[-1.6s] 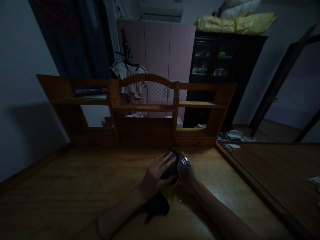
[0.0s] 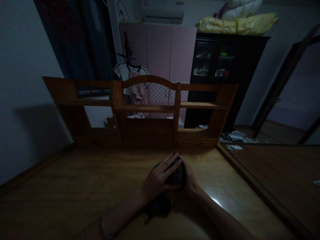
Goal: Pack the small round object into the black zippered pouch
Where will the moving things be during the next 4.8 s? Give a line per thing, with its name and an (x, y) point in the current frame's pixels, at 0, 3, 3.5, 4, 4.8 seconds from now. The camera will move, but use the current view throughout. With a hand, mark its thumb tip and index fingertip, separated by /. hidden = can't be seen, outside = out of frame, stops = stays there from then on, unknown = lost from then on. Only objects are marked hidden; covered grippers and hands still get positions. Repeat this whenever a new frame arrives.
black and yellow cloth: (164, 187) (163, 194) (162, 194) (160, 195) (158, 195)
left hand: (180, 187)/(181, 162) (175, 172)/(173, 157) unknown
right hand: (180, 164)/(177, 158) (180, 156)/(173, 161) (168, 167)/(173, 155) (168, 177)/(170, 152) (167, 177)/(169, 154)

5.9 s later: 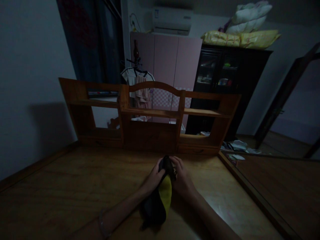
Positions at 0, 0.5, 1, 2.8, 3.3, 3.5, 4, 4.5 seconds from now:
black and yellow cloth: (160, 196) (159, 198) (159, 198) hidden hidden (157, 199) (157, 201) (155, 203)
small round glass cup: (172, 169) (170, 169) (171, 170) (166, 166) (170, 168) (171, 170) (171, 172) (168, 173)
right hand: (171, 175)/(170, 158) (172, 174)/(169, 159) (171, 176)/(168, 160) (169, 174)/(168, 155) (170, 175)/(171, 156) (169, 177)/(170, 157) (169, 185)/(170, 161) (170, 186)/(169, 162)

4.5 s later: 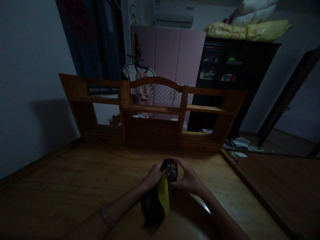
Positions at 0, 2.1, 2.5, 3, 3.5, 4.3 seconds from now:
right hand: (172, 183)/(171, 159) (170, 176)/(173, 158) (169, 177)/(174, 153) (171, 180)/(173, 156) (169, 182)/(173, 155) (167, 185)/(171, 156)

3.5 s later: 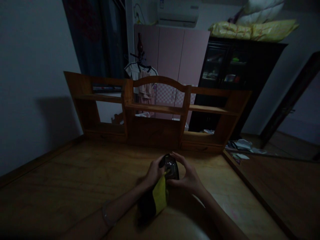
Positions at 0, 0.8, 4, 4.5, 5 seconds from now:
left hand: (169, 165)/(171, 158) (170, 166)/(170, 167) unknown

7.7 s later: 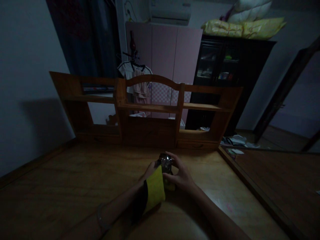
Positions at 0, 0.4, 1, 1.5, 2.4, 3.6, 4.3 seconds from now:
small round glass cup: (166, 163) (168, 165) (170, 164) (168, 165) (171, 164) (176, 160) (173, 161)
right hand: (165, 175)/(168, 153) (167, 175)/(170, 155) (170, 165)/(170, 155) (167, 177)/(168, 154) (171, 164)/(168, 156) (170, 166)/(178, 151) (168, 170)/(174, 152)

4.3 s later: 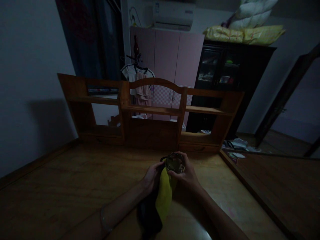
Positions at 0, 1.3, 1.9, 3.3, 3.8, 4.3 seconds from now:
black and yellow cloth: (159, 199) (161, 200) (161, 200) (151, 203) stops
small round glass cup: (175, 163) (173, 165) (173, 166) (169, 171) (170, 171) (171, 169)
left hand: (165, 163)/(172, 164) (166, 158)/(175, 163) (165, 159)/(171, 163) (162, 158)/(169, 161) (164, 160)/(169, 162) (163, 165)/(164, 163)
right hand: (170, 172)/(176, 154) (170, 173)/(175, 155) (169, 174)/(174, 156) (165, 182)/(169, 158) (165, 182)/(170, 158) (166, 179)/(171, 158)

